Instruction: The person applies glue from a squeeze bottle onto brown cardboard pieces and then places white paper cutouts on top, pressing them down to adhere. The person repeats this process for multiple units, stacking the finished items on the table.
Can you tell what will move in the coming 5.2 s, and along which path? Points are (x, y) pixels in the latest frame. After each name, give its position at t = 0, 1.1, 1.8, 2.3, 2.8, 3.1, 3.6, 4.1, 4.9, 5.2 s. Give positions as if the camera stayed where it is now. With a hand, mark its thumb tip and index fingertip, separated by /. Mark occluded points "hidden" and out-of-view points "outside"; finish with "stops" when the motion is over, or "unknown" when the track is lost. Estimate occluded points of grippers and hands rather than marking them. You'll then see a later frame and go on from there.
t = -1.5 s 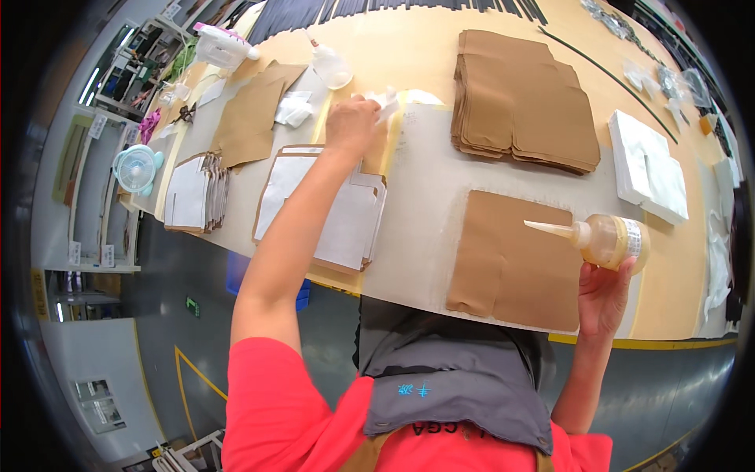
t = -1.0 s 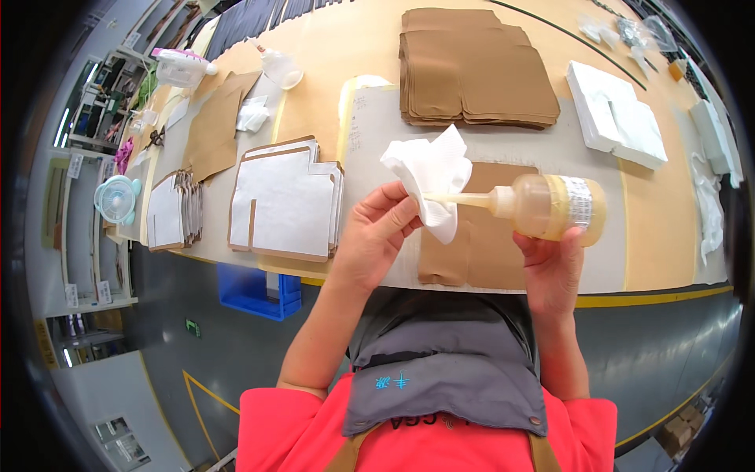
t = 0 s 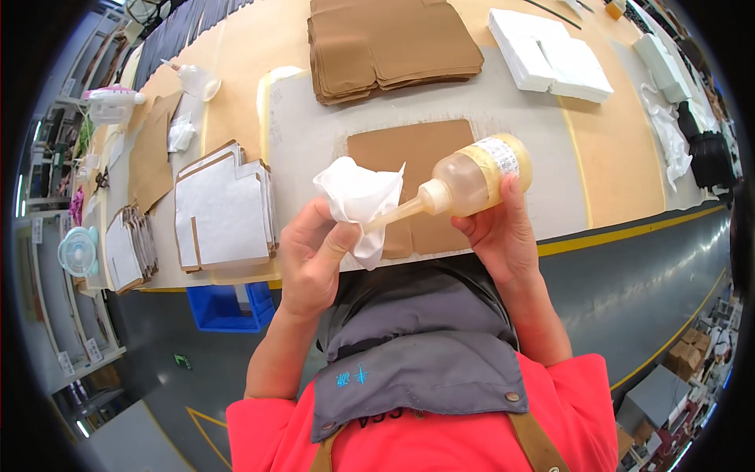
squeeze bottle of amber glue: (470, 179) (626, 153) (625, 155) (630, 155) (626, 153) (626, 153) (622, 147) (623, 148) (606, 151) (556, 154)
crumpled white tissue: (360, 201) (234, 118) (240, 113) stops
left hand: (352, 220)/(357, 205) (211, 130)/(216, 108) (575, 452)/outside (523, 388)/(539, 426) (513, 379)/(531, 402) (512, 396)/(529, 421) (515, 408)/(524, 430) (518, 400)/(529, 419) (523, 377)/(536, 391) (486, 340)/(511, 347)
right hand: (514, 172)/(472, 158) (626, 171)/(611, 141) (606, 156)/(624, 155) (611, 154)/(629, 155) (607, 174)/(637, 176) (606, 184)/(634, 183) (606, 161)/(633, 159) (600, 154)/(628, 154) (592, 163)/(596, 136) (548, 164)/(545, 131)

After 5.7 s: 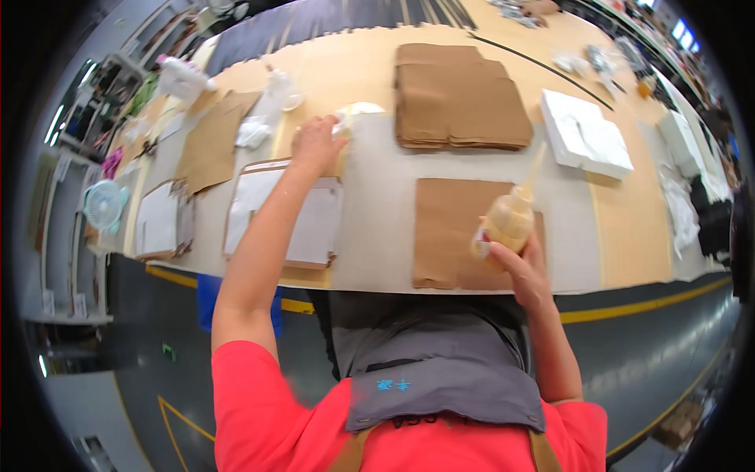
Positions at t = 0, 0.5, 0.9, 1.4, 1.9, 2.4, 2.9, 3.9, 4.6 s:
squeeze bottle of amber glue: (506, 224) (510, 229) (471, 259) (459, 281) (494, 259) (634, 215) (631, 222) stops
crumpled white tissue: (339, 125) (348, 115) (421, 174) (421, 203) (423, 224) (295, 98) (323, 122) stops
left hand: (333, 134)/(333, 123) (343, 127)/(342, 111) (402, 188)/(407, 166) (412, 219)/(409, 198) (417, 231)/(418, 216) (300, 118)/(300, 101) (524, 318)/(557, 300) (584, 235)/(588, 224) (608, 277)/(603, 283)
right hand: (490, 245)/(498, 210) (511, 247)/(500, 216) (462, 288)/(474, 234) (464, 316)/(450, 263) (498, 280)/(506, 224) (620, 215)/(634, 210) (622, 246)/(639, 245) (619, 275)/(620, 267) (642, 312)/(630, 293)

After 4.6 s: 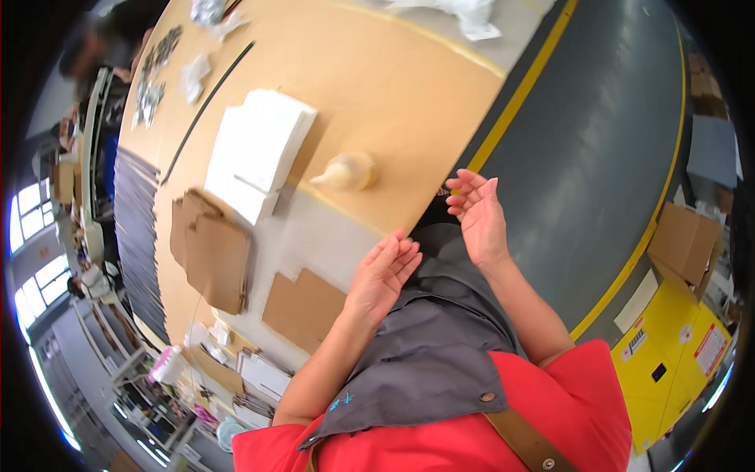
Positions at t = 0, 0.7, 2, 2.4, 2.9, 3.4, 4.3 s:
black phone-like device: hidden hidden (673, 228) (679, 234) (681, 278) (677, 322) (692, 339)
left hand: (392, 241)/(403, 235) (413, 292)/(412, 281) (685, 241)/(679, 213) (701, 180)/(681, 212) (707, 232)/(682, 252) (707, 280)/(679, 297) (709, 319)/(688, 335)
right hand: (495, 179)/(461, 175) (528, 266)/(515, 261) (676, 257)/(675, 228) (688, 259)/(682, 222) (688, 304)/(689, 260) (670, 350)/(687, 315) unknown

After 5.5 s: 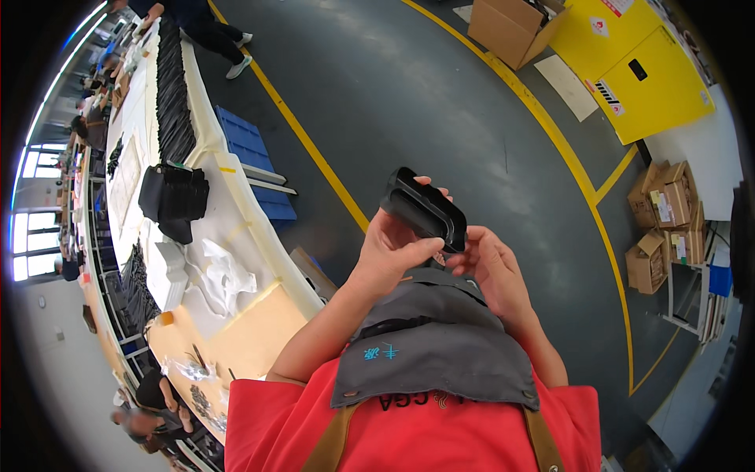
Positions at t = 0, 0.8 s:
right hand: (487, 234)/(455, 234) (486, 213)/(463, 198)

